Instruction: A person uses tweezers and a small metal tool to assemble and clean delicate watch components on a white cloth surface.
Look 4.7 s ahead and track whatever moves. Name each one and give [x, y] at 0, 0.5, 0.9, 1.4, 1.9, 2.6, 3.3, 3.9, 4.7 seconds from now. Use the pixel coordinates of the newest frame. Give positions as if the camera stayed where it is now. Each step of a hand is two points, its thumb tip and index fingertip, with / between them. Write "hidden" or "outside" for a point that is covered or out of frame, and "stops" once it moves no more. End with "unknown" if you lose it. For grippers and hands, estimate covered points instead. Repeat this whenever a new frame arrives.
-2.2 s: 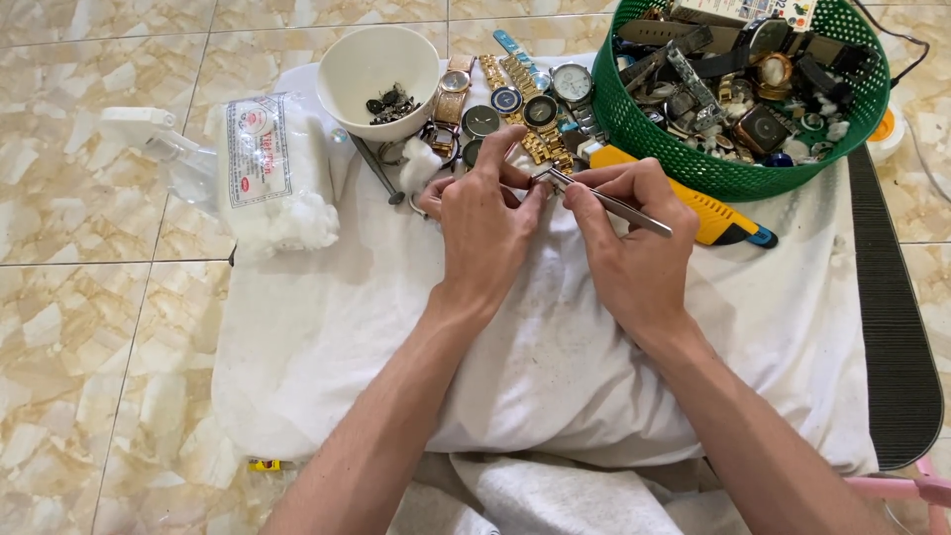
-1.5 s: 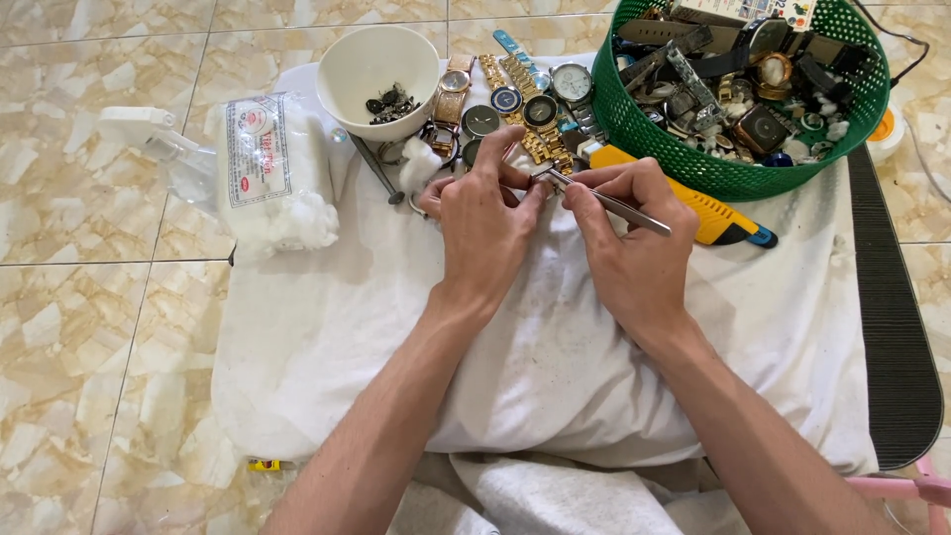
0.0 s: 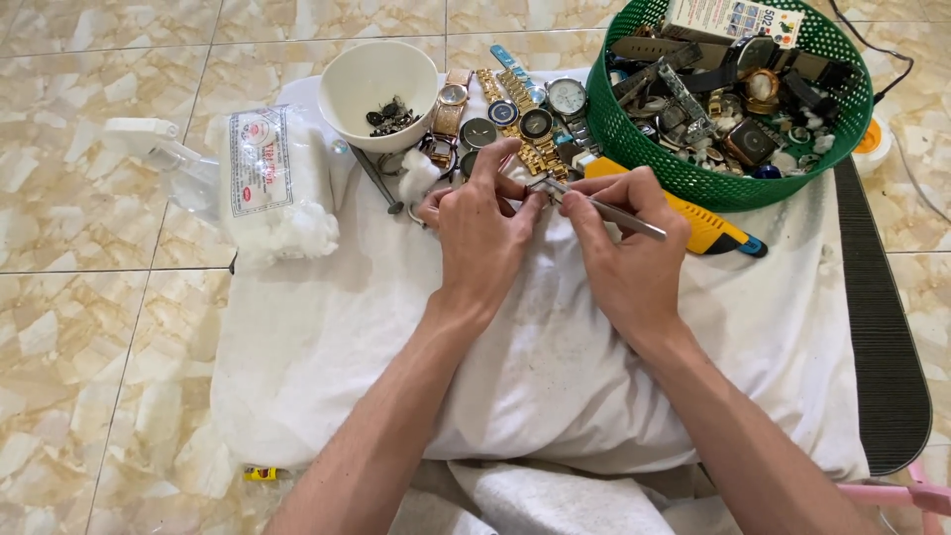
metal tweezers: [605, 208] [605, 208] [599, 210] [598, 211] [603, 208] [624, 211] [613, 209] stops

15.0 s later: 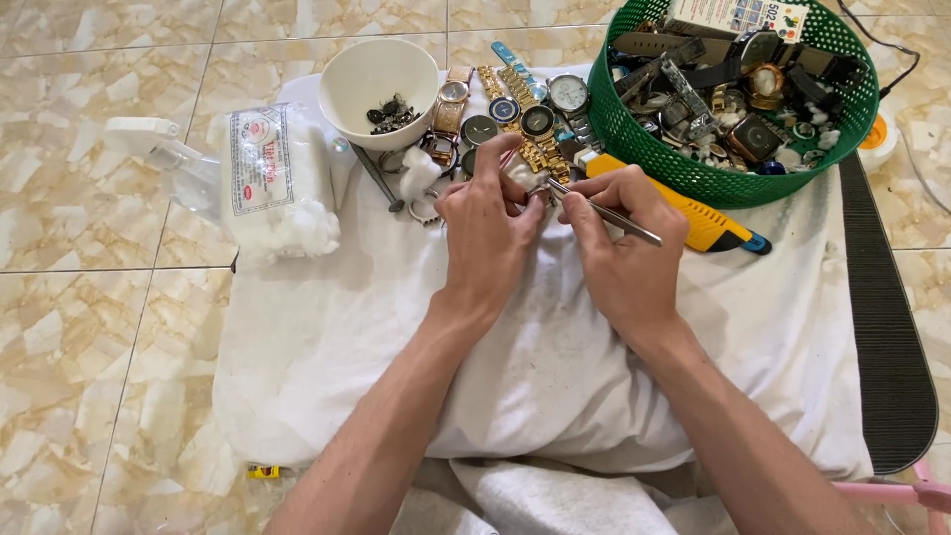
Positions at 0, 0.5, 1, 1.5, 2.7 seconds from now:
metal tweezers: [603, 211] [610, 212] [635, 201] stops
left hand: [542, 201]/[519, 138] [546, 207]/[520, 136] [543, 196]/[513, 132] [540, 193]/[510, 131] [533, 222]/[523, 141]
right hand: [568, 191]/[583, 212] [570, 200]/[589, 223] [599, 181]/[624, 205] [587, 184]/[612, 205] [600, 187]/[611, 203]

